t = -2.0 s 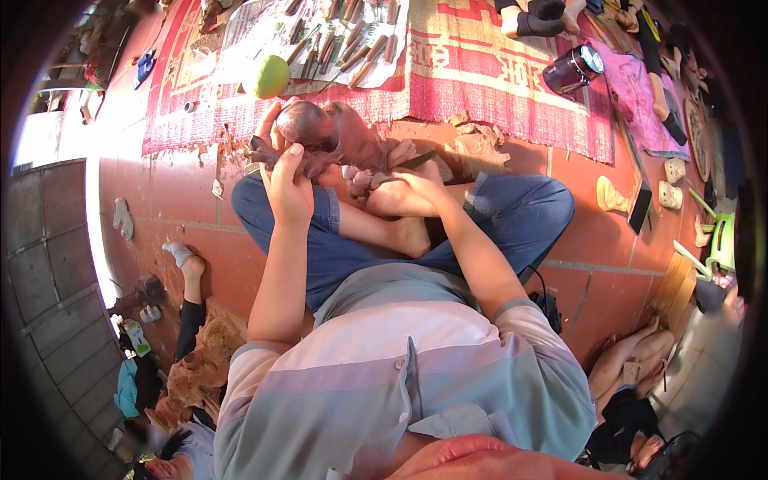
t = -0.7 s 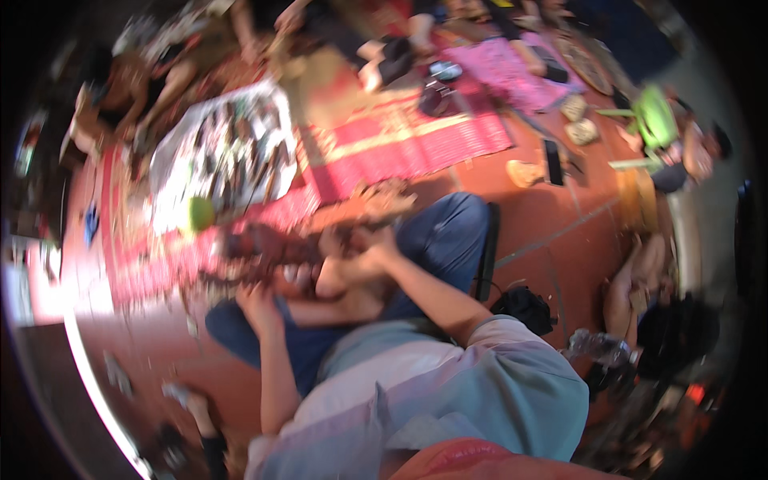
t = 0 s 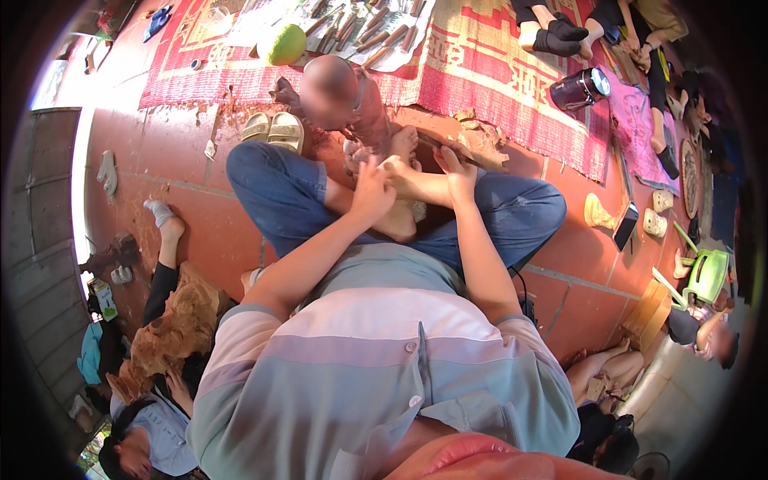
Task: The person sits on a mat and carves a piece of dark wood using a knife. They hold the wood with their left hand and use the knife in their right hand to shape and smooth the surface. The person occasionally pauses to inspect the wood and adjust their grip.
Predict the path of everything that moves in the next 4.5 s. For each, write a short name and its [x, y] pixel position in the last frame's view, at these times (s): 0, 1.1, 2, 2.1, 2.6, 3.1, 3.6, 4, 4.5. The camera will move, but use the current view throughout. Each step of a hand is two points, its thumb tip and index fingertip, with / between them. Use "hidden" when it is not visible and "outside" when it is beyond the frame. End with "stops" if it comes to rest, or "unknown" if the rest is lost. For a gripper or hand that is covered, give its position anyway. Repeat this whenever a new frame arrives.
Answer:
left hand: [386, 188]/[391, 173] [362, 171]/[363, 159] [348, 164]/[350, 155] [352, 170]/[356, 162] [342, 158]/[342, 152] [351, 166]/[350, 157] [361, 173]/[361, 160] [367, 171]/[367, 160] [369, 178]/[370, 169]
right hand: [444, 149]/[446, 143] [364, 180]/[362, 173] [345, 175]/[348, 167] [350, 180]/[352, 175] [333, 169]/[340, 170] [339, 177]/[344, 178] [358, 182]/[357, 170] [365, 182]/[363, 172] [364, 184]/[362, 178]

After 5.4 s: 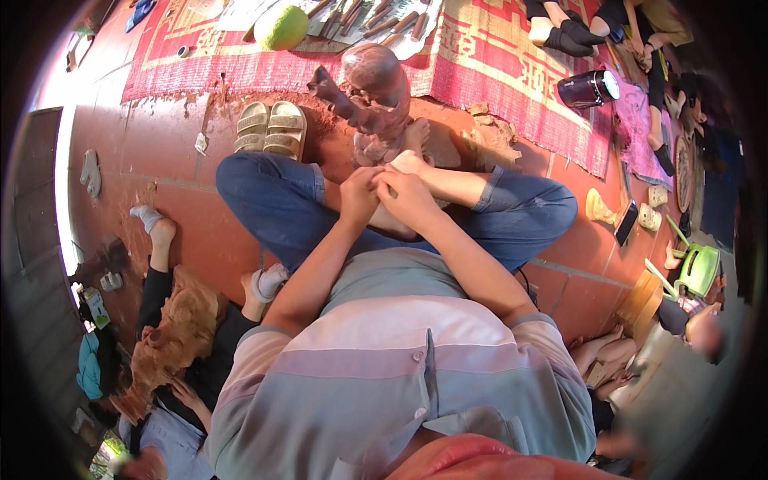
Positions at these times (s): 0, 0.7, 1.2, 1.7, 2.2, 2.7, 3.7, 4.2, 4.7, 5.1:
left hand: [378, 177]/[378, 165] [369, 173]/[368, 161] [359, 171]/[360, 163] [356, 153]/[353, 142] [381, 171]/[378, 158] [378, 177]/[379, 167] [389, 173]/[392, 161] [386, 168]/[385, 155] [379, 168]/[378, 155] [384, 177]/[389, 168]
right hand: [378, 186]/[373, 178] [369, 186]/[364, 181] [357, 178]/[357, 181] [353, 164]/[347, 162] [379, 182]/[371, 177] [376, 182]/[371, 180] [396, 189]/[389, 182] [385, 179]/[380, 176] [376, 180]/[371, 175] [391, 192]/[386, 187]

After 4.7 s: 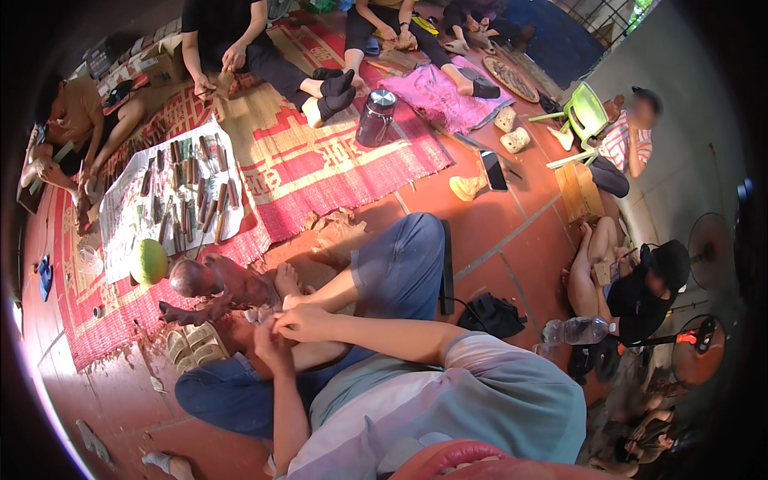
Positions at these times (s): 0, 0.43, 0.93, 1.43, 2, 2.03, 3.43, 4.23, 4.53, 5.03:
long flat carving knife: hidden hidden hidden hidden hidden hidden hidden [335, 250] [342, 226] [344, 232]
left hand: [280, 325]/[271, 317] [288, 329]/[284, 320] [285, 326]/[279, 318] [272, 328]/[264, 321] [289, 325]/[283, 317] [288, 326]/[281, 319] [274, 331]/[268, 322] [304, 308]/[269, 308] [367, 340]/[360, 323] [255, 336]/[244, 321]
right hand: [282, 336]/[278, 334] [297, 337]/[293, 335] [287, 331]/[283, 329] [279, 334]/[272, 330] [292, 333]/[289, 330] [288, 334]/[287, 331] [278, 340]/[276, 336] [355, 248]/[346, 239] [371, 220]/[361, 217] [372, 209]/[363, 212]

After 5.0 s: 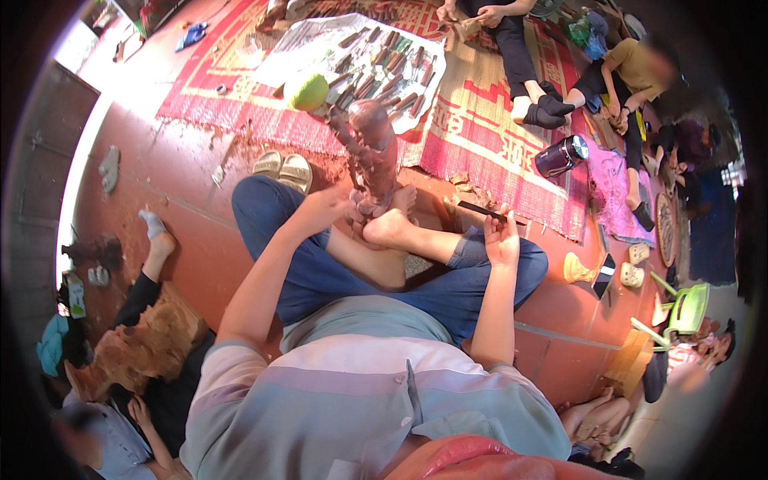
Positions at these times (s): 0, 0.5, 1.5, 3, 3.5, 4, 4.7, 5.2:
long flat carving knife: [480, 210] [476, 205] [423, 208] [457, 91] [420, 65] [385, 83] [394, 44] [390, 53]
left hand: [351, 210]/[352, 193] [355, 182]/[346, 160] [426, 231]/[423, 240] [383, 140]/[391, 107] [341, 114]/[382, 113] stops
right hand: [513, 214]/[505, 210] [508, 213]/[493, 207] [458, 187]/[457, 174] [409, 106]/[411, 100] [388, 113]/[387, 106] [367, 115]/[369, 106] [370, 98]/[370, 98] [370, 104]/[374, 100]

